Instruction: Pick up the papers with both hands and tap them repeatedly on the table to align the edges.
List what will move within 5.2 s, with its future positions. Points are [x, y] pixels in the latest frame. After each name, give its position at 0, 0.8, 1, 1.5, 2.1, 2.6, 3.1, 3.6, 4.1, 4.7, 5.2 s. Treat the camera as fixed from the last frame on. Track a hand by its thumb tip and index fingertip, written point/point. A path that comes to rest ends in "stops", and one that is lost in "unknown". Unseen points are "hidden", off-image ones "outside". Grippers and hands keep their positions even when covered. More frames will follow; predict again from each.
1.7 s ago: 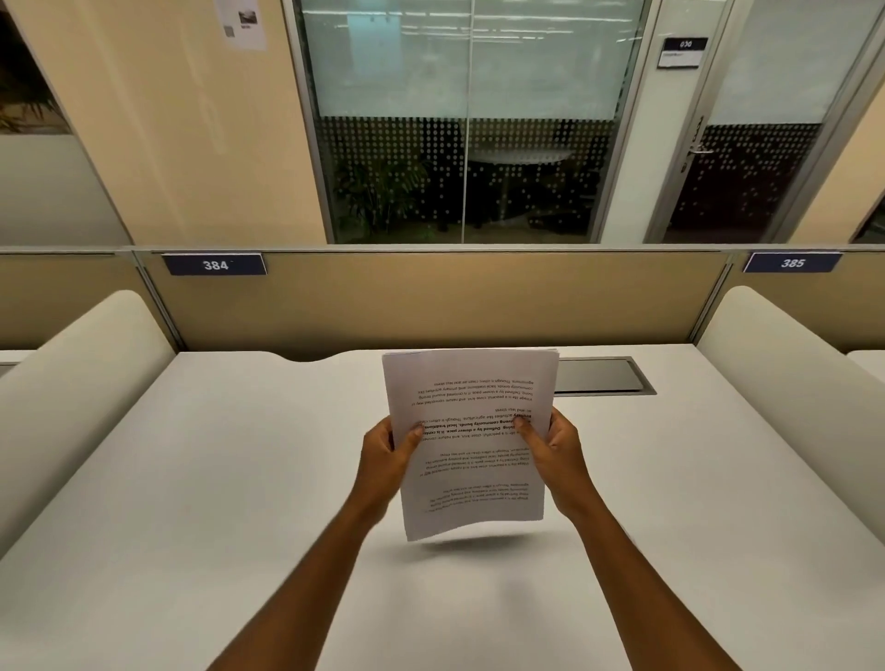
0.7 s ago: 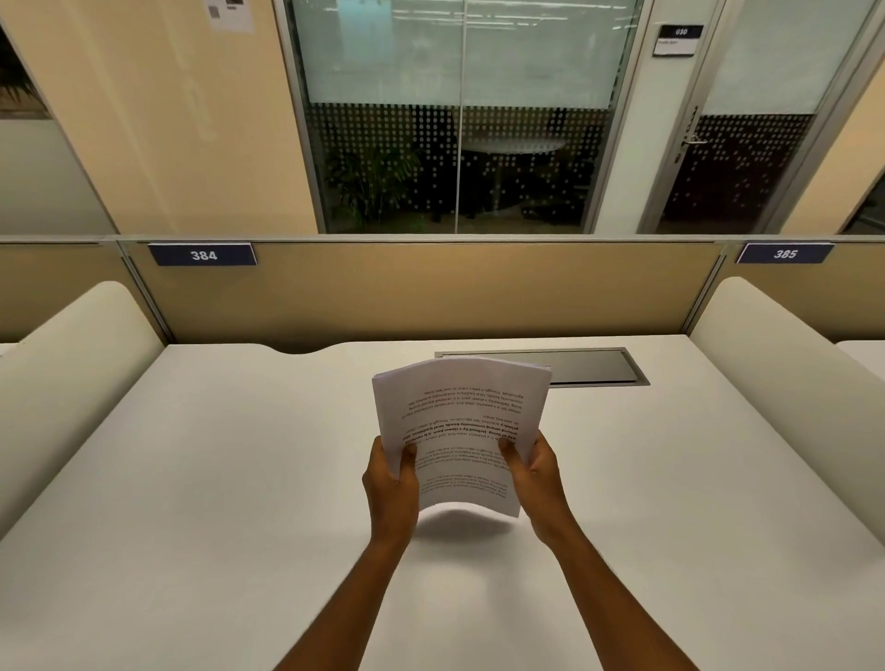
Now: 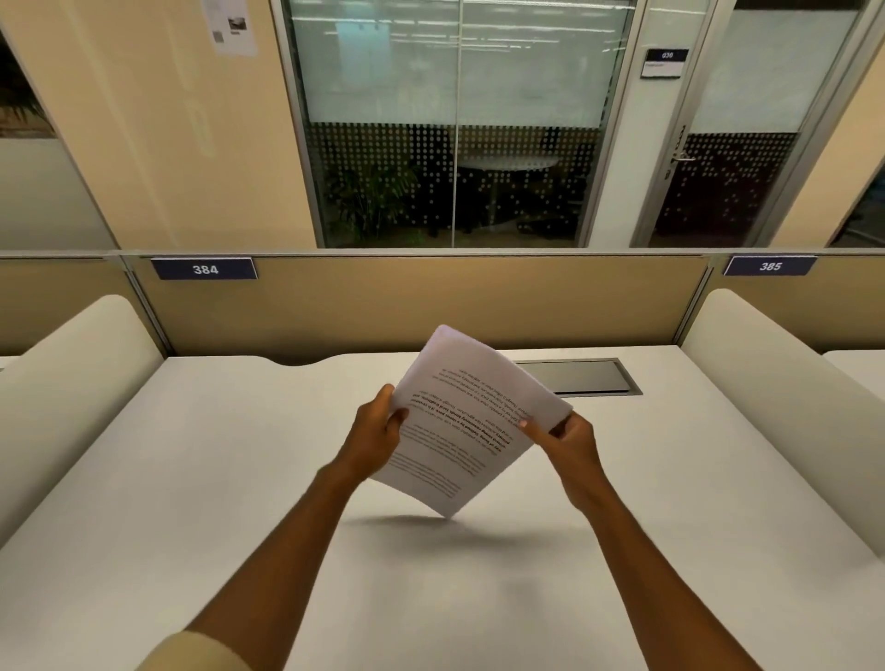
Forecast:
stack of printed white papers: [456, 422] [463, 424] [471, 428] [470, 423] [455, 438] [449, 482] [449, 479] [443, 441] [459, 428] [487, 428] [477, 443]
left hand: [401, 408]/[403, 410] [441, 377]/[431, 378] [423, 384]/[395, 379] [382, 430]/[384, 420] [378, 458]/[376, 436] [373, 502]/[371, 478] [371, 496]/[369, 474] [373, 413]/[377, 405] [417, 360]/[429, 355] [432, 377]/[417, 363] [422, 436]/[423, 424]
right hand: [520, 422]/[531, 409] [530, 396]/[530, 392] [542, 403]/[542, 396] [546, 414]/[543, 405] [530, 434]/[531, 416] [516, 490]/[517, 465] [514, 493]/[517, 467] [532, 450]/[540, 445] [510, 416]/[508, 404] [540, 420]/[534, 411] [524, 449]/[522, 428]

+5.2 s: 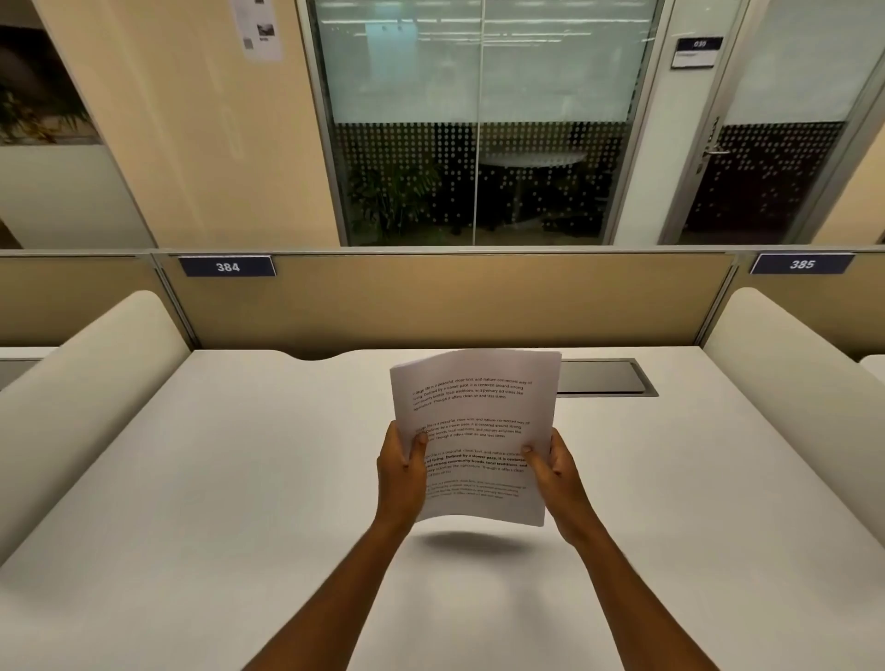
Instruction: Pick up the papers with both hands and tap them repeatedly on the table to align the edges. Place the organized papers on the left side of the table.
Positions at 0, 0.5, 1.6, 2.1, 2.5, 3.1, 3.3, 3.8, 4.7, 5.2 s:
stack of printed white papers: [476, 440] [474, 465] [483, 468] [484, 469] [482, 470] [476, 465] [474, 462] [465, 476] [315, 466] [212, 438]
left hand: [421, 431]/[422, 419] [421, 458]/[419, 446] [411, 396]/[422, 413] [411, 391]/[424, 407] [436, 436]/[421, 431] [412, 491]/[423, 490] [413, 487]/[419, 483] [407, 496]/[409, 492] [258, 476]/[258, 477] [163, 444]/[163, 444]
right hand: [523, 447]/[522, 426] [520, 470]/[519, 448] [551, 413]/[533, 424] [572, 401]/[543, 418] [536, 435]/[539, 429] [534, 482]/[531, 475] [533, 476]/[531, 469] [522, 485]/[519, 475] [362, 474]/[366, 465] [253, 444]/[258, 436]

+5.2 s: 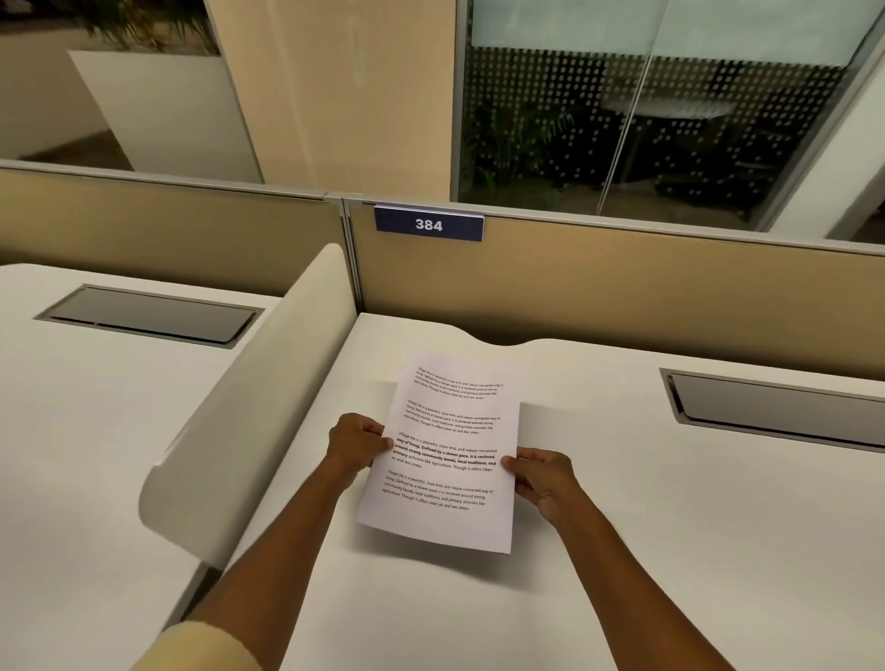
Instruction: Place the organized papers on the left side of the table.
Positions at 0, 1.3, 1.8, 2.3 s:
stack of printed white papers: [447, 447] [392, 369] stops
left hand: [389, 444]/[386, 443] [334, 367]/[340, 368] stops
right hand: [500, 465]/[503, 455] [425, 374]/[436, 367] [419, 373]/[430, 369] [420, 375]/[442, 361]

